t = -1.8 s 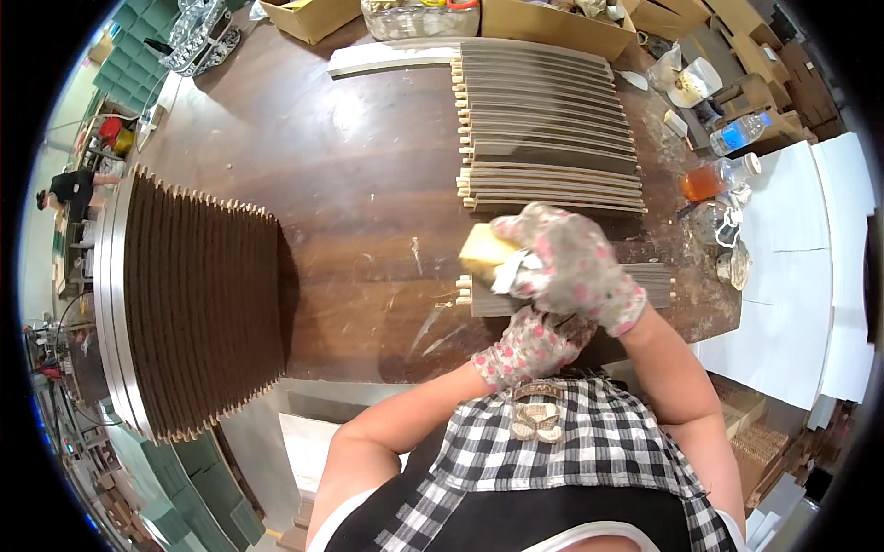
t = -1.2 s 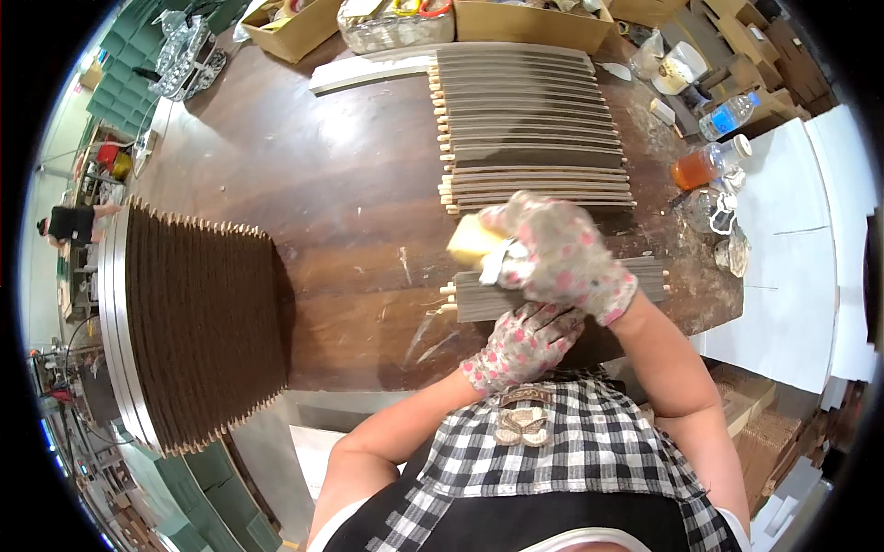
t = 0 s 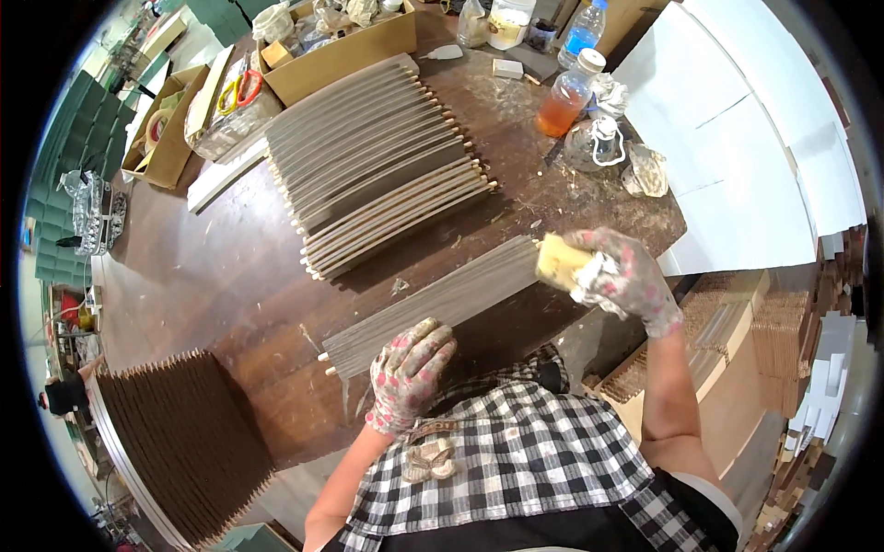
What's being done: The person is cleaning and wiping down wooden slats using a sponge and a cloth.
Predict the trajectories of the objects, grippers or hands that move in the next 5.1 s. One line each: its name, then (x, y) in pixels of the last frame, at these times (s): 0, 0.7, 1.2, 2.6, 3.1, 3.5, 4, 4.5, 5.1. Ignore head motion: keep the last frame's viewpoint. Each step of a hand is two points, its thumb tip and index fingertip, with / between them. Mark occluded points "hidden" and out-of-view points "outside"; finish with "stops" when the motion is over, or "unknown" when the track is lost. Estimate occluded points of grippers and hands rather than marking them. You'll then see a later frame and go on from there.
yellow sponge: (562, 262) (469, 283) (339, 317) (572, 219) (674, 208) (673, 187) (653, 174) stops
white cloth: (595, 280) (512, 300) (373, 330) (588, 269) (667, 249) (666, 225) (658, 212) (458, 262) (555, 207)
left hand: (436, 361)/(450, 346) (456, 355)/(469, 335) (475, 345)/(480, 323) (308, 348)/(299, 326) (305, 347)/(294, 323) (280, 370)/(267, 346) (352, 373)/(350, 357) (450, 342)/(460, 329) (460, 338)/(471, 323)
right hand: (577, 278)/(568, 240) (498, 307)/(475, 254) (373, 325)/(331, 293) (584, 246)/(593, 204) (676, 226)/(685, 208) (672, 205)/(685, 190) (659, 189)/(677, 173) (468, 260)/(454, 242) (552, 188)/(539, 175)

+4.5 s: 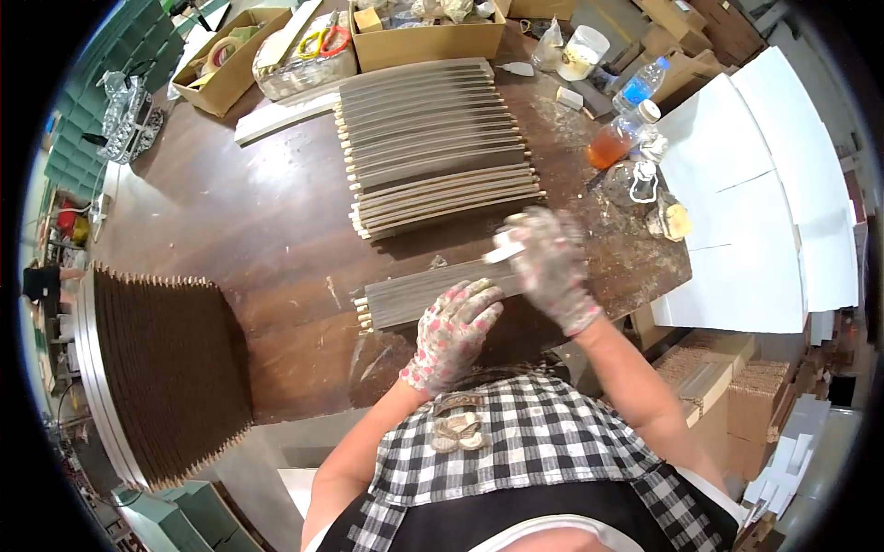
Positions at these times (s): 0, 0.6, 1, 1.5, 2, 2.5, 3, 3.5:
white cloth: (507, 250) (598, 224) (467, 270) (396, 303) (354, 236) (452, 246) (532, 240) (609, 227)
grey wooden slat with dowels: (467, 284) (467, 284) (467, 284) (467, 284) (467, 284) (467, 284) (491, 267) (348, 258)
left hand: (484, 320)/(497, 309) (493, 318)/(507, 306) (516, 327)/(523, 311) (519, 323)/(530, 307) (514, 313)/(518, 297) (441, 265)/(402, 214) (469, 276)/(450, 221) (348, 310)/(306, 283)
right hand: (515, 250)/(509, 230) (599, 207)/(590, 194) (470, 266)/(441, 238) (398, 301)/(362, 281) (352, 217)/(314, 188) (465, 266)/(457, 227) (551, 234)/(555, 208) (624, 229)/(626, 192)

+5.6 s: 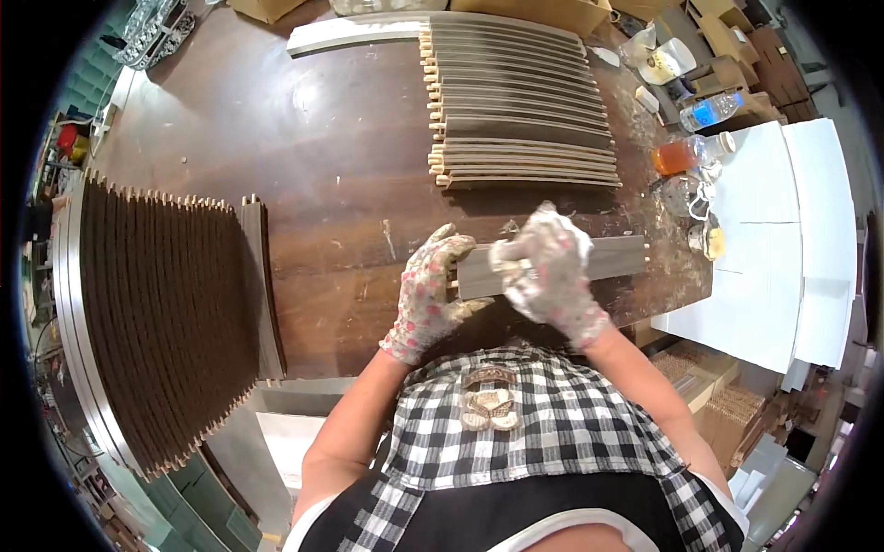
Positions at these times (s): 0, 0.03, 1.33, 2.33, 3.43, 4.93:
white cloth: (528, 277) (537, 277) (533, 260) (572, 292) (485, 269) (687, 280)
left hand: (487, 295)/(468, 243) (487, 296)/(469, 243) (494, 295)/(477, 241) (500, 291)/(485, 240) (485, 280)/(466, 227) (444, 277)/(429, 228)
right hand: (510, 269)/(512, 256) (520, 271)/(523, 257) (496, 256)/(501, 246) (539, 261)/(555, 252) (497, 242)/(495, 218) (693, 261)/(711, 248)

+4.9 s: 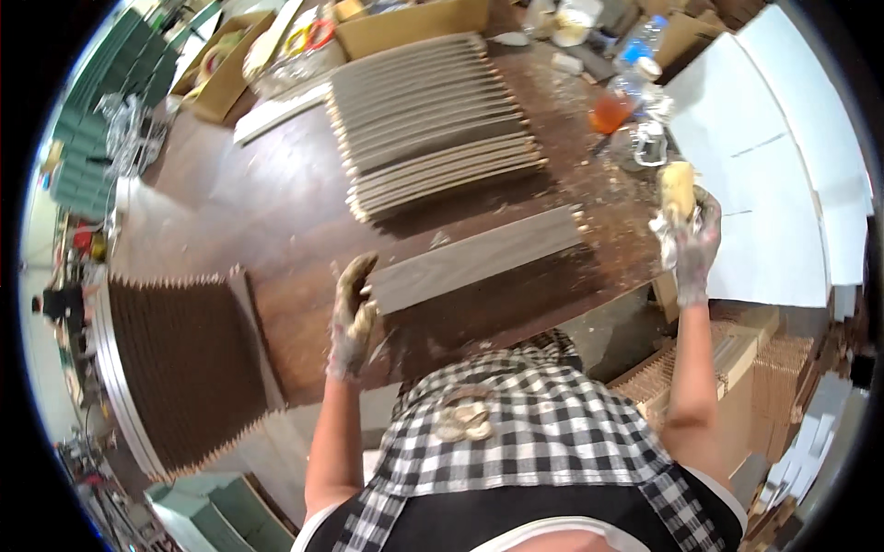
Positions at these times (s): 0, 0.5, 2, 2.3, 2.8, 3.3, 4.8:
yellow sponge: (677, 189) (426, 309) (692, 190) (700, 187) stops
white cloth: (667, 236) (491, 288) (676, 224) (522, 235) (546, 240) (579, 202) (621, 209)
grey wooden slat with dowels: (478, 258) (490, 249) (476, 258) (483, 255) (477, 254) (508, 243) (512, 237)
left hand: (385, 298)/(371, 258) (397, 268)/(410, 255) (364, 279)/(377, 265) (384, 271)/(397, 260) (390, 268)/(402, 255) (456, 279)/(447, 226) (450, 296)/(425, 223)
right hand: (666, 212)/(684, 191) (451, 329)/(434, 294) (672, 208)/(685, 187) (476, 245)/(468, 212) (536, 247)/(557, 215) (561, 212)/(559, 186) (623, 178)/(618, 160)

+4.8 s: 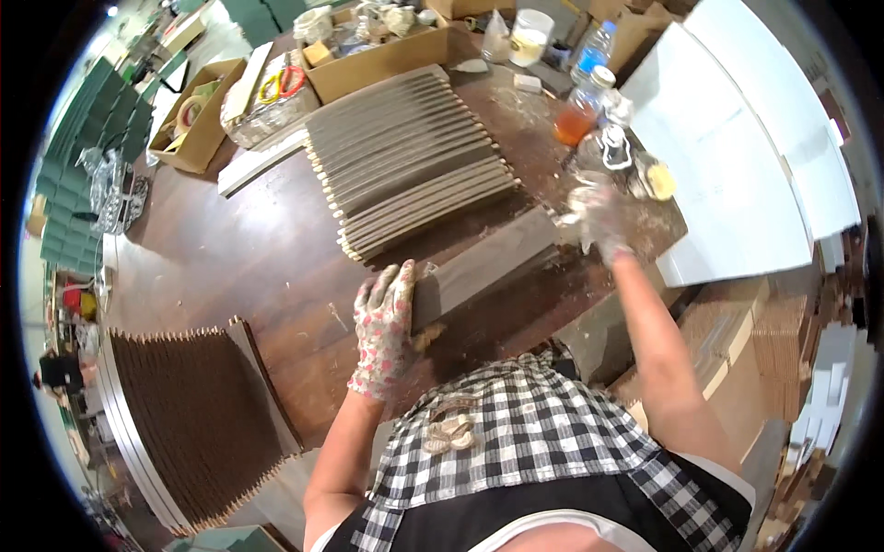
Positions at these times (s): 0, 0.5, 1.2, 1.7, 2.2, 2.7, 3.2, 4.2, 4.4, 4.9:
yellow sponge: (660, 181) (660, 181) (660, 181) (660, 181) (661, 184) (429, 258) (361, 291) (552, 213) (561, 233) (455, 272)
white cloth: (580, 218) (472, 246) (585, 233) (638, 229) (665, 230) (471, 279) (511, 261) (574, 234) (583, 252) (491, 289)
grey wooden slat with dowels: (481, 262) (458, 274) (478, 257) (451, 276) (448, 275) (450, 280) (472, 268) (453, 274) stops
left hand: (433, 323)/(401, 262) (415, 329)/(352, 280) (417, 319)/(362, 272) (395, 340)/(346, 298) (390, 343)/(337, 297) (397, 325)/(349, 299) (426, 316)/(373, 288) (458, 317)/(451, 287) (456, 312)/(454, 282) (482, 318)/(478, 284)
right hand: (578, 189)/(572, 172) (472, 253)/(456, 230) (410, 280)/(395, 256) (637, 211)/(648, 194) (659, 197)/(668, 181) (460, 265)/(450, 227) (397, 292)/(391, 260) (565, 226)/(562, 198) (569, 254)/(567, 225) (487, 279)/(471, 240)

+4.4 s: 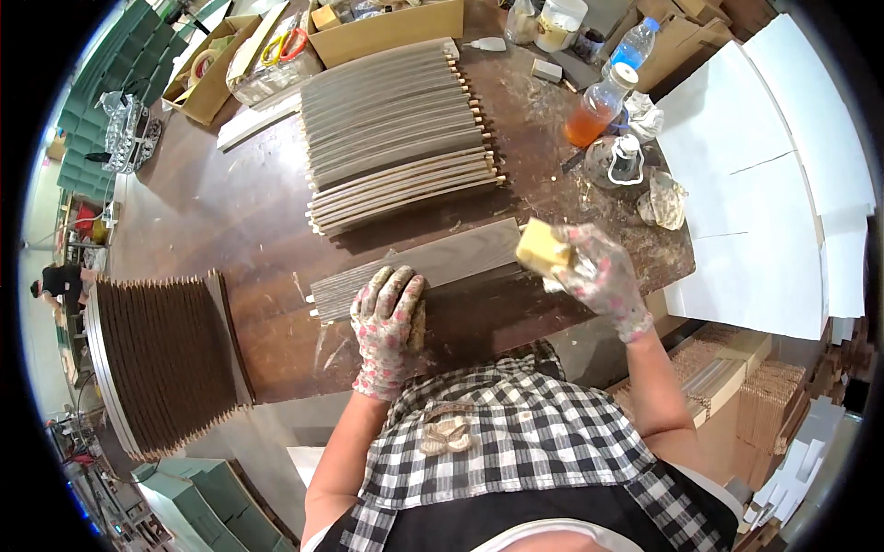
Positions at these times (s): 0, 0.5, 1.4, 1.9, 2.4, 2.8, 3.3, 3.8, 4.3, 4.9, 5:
yellow sponge: (543, 247) (387, 283) (285, 307) (294, 250) (666, 198) (672, 203) (675, 210) stops
white cloth: (569, 272) (444, 299) (376, 269) (343, 254) (656, 242) (655, 228) (513, 227) (296, 244) (478, 213) (509, 199) (532, 201)
left hand: (418, 310)/(419, 278) (447, 320)/(446, 284) (463, 307)/(467, 284) (456, 310)/(456, 289) (435, 317)/(440, 284) (431, 323)/(434, 287) (464, 328)/(474, 306) (450, 325)/(453, 301) (367, 248)/(337, 207) (407, 257)/(380, 204) (439, 285)/(412, 214)
right hand: (553, 271)/(556, 238) (443, 286)/(428, 241) (342, 312)/(315, 286) (337, 253)/(324, 221) (666, 214)/(678, 199) (659, 216)/(669, 194) (339, 324)/(303, 318) (278, 213)/(262, 193) (477, 232)/(481, 193) (479, 218)/(475, 199) (547, 201)/(548, 180)

